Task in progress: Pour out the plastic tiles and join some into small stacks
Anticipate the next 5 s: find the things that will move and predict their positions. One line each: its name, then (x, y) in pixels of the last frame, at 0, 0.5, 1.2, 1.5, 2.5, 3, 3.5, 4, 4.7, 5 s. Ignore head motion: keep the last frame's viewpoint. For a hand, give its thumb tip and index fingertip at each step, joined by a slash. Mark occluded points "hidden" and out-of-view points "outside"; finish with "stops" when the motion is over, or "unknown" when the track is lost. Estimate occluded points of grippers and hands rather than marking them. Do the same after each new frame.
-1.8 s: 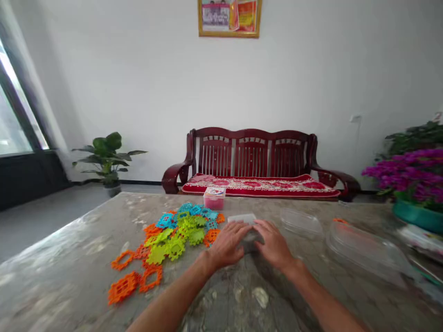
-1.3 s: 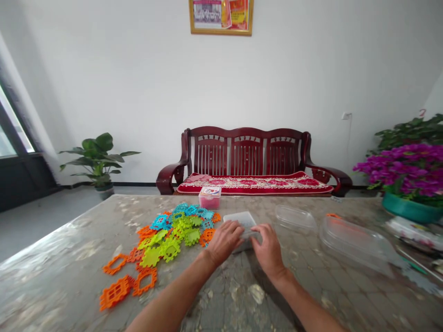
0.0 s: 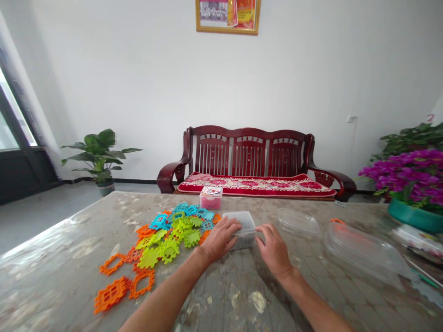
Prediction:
left hand: (235, 238)/(242, 229) (233, 235)/(242, 226) (232, 234)/(241, 226) (232, 233)/(239, 227) (234, 232)/(239, 226) (236, 233)/(240, 226) (237, 233)/(240, 227) (236, 231)/(241, 225) (238, 225)/(240, 220) (237, 210)/(237, 208)
right hand: (261, 234)/(255, 229) (251, 231)/(243, 224) (249, 230)/(243, 224) (241, 232)/(242, 225) (248, 233)/(248, 231) (246, 225)/(248, 234) (245, 229)/(246, 233) (240, 217)/(242, 228) (248, 228)/(250, 212) (251, 221)/(247, 216)

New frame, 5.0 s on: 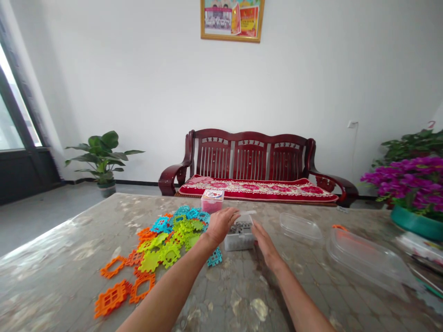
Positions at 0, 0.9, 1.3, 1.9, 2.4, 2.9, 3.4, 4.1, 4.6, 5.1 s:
clear hinged plastic box: (239, 232) (239, 233) (236, 236) (232, 236) (234, 233) (238, 223) (230, 225) (237, 222) (250, 245) (248, 244)
bunch of gray plastic tiles: (240, 232) (242, 230) (239, 235) (234, 235) (235, 232) (237, 239) (231, 259) stops
left hand: (238, 215)/(238, 213) (226, 206)/(233, 212) unknown
right hand: (252, 226)/(248, 221) (254, 235)/(250, 226) (251, 239)/(247, 227) (250, 241)/(246, 225) (249, 238)/(251, 221) (244, 242)/(251, 218) (241, 244)/(233, 229) (253, 226)/(255, 216) (273, 222)/(261, 217) (262, 233)/(257, 223)

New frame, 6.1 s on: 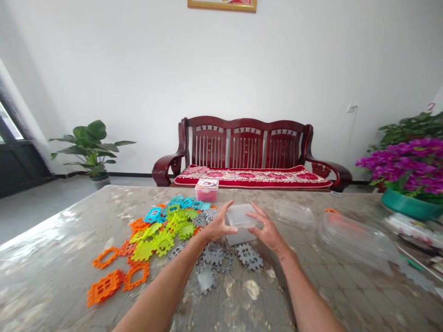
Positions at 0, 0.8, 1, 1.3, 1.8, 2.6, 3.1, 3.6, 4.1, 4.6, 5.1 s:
clear hinged plastic box: (242, 225) (250, 202) (253, 201) stops
small clear plastic container: (294, 214) (294, 214) (294, 214) (294, 214) (285, 207) (278, 221) (333, 208) (346, 220) (361, 221) (376, 230) (378, 233)
large clear plastic container: (357, 241) (357, 241) (357, 241) (357, 241) (357, 241) (357, 241) (357, 241) (357, 241) (357, 241) (380, 250) (374, 251)
left hand: (239, 230)/(233, 202) (226, 237)/(228, 227) (226, 236)/(230, 233) stops
right hand: (248, 228)/(247, 213) (276, 181)/(273, 182) (279, 183)/(276, 184) (280, 189)/(280, 188) (282, 216)/(282, 195) (284, 236)/(266, 209) (337, 220)/(322, 191) (352, 237)/(340, 201) (311, 242)/(308, 240) (338, 257)/(333, 256) (269, 213)/(265, 202)

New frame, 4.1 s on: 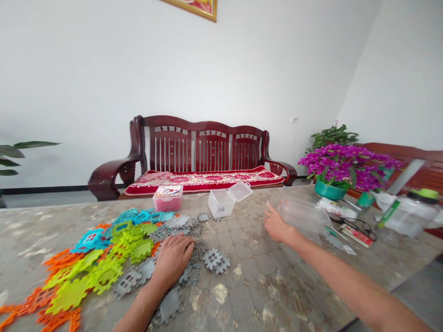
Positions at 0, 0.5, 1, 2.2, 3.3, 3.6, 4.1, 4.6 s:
clear hinged plastic box: (221, 203) (221, 203) (221, 203) (268, 206) stops
small clear plastic container: (302, 207) (310, 213) stops
large clear plastic container: (305, 222) (313, 228) stops
left hand: (192, 244)/(196, 243) (192, 244)/(196, 243) (192, 244)/(196, 245) (180, 246)/(185, 243) (136, 246)/(142, 234) stops
right hand: (270, 232)/(268, 231) (289, 241)/(286, 240) (234, 213)/(230, 203) (244, 221)/(242, 212) (170, 207)/(167, 192) (170, 202)/(167, 197) (167, 206)/(166, 193) (166, 198)/(166, 196)

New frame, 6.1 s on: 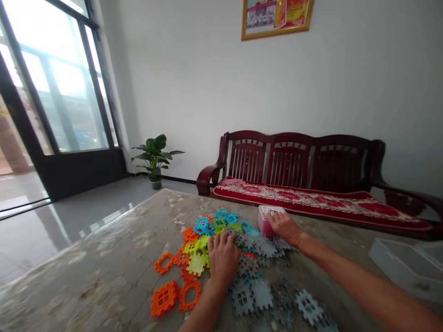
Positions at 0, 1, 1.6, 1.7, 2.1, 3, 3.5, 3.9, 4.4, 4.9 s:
clear hinged box with picture label: (271, 220) (298, 251) (297, 249) (297, 249) (297, 249) (295, 249) (293, 246) stops
bunch of red plastic tiles: (268, 227) (296, 259) (295, 259) (295, 259) (294, 259) (290, 257) (290, 254) (291, 254) (290, 253) (288, 252)
left hand: (233, 246)/(235, 236) (281, 257)/(294, 237) (291, 250)/(299, 241) (290, 250)/(298, 241) (288, 249)/(298, 240) (278, 249)/(290, 235) (286, 245)/(289, 236) (287, 245)/(288, 236) (290, 246)/(289, 241) (290, 245)/(288, 240)
right hand: (273, 220)/(268, 216) (316, 262)/(303, 233) (307, 251)/(299, 238) (306, 251)/(299, 238) (305, 250)/(298, 241) (298, 252)/(290, 239) (300, 246)/(289, 234) (310, 245)/(307, 236) (305, 242)/(303, 228) (300, 245)/(300, 246)

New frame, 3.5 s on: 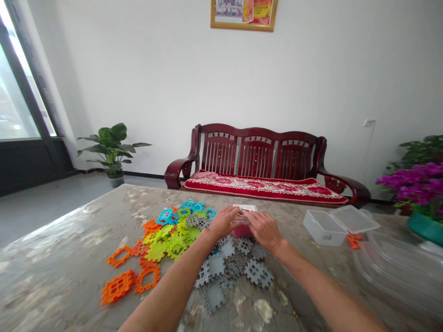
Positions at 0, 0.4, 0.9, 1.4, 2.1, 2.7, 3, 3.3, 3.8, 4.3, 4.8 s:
clear hinged box with picture label: (243, 222) (244, 222) (244, 222) (245, 220) (245, 222) (246, 222) (250, 224) (253, 227) (253, 229) (252, 225) (245, 223)
bunch of red plastic tiles: (242, 231) (244, 230) (243, 230) (242, 229) (245, 230) (246, 221) (250, 222) (252, 227) (252, 230) (250, 234) (245, 244)
left hand: (241, 224)/(243, 216) (241, 224)/(243, 216) (244, 224)/(243, 220) (244, 223)/(243, 220) (246, 223)/(244, 221) (239, 213)/(234, 201) (246, 215)/(240, 209) (248, 218)/(245, 212) (250, 221)/(248, 211) (249, 222)/(246, 215) (242, 229)/(234, 223)
right hand: (251, 222)/(243, 215) (258, 221)/(257, 214) (256, 220)/(256, 209) (251, 222)/(252, 223) (256, 215)/(254, 209) (253, 209)/(249, 205) (259, 195)/(256, 193) (267, 191)/(269, 186) (263, 206)/(255, 219) (262, 209)/(255, 211) (254, 220)/(252, 210)

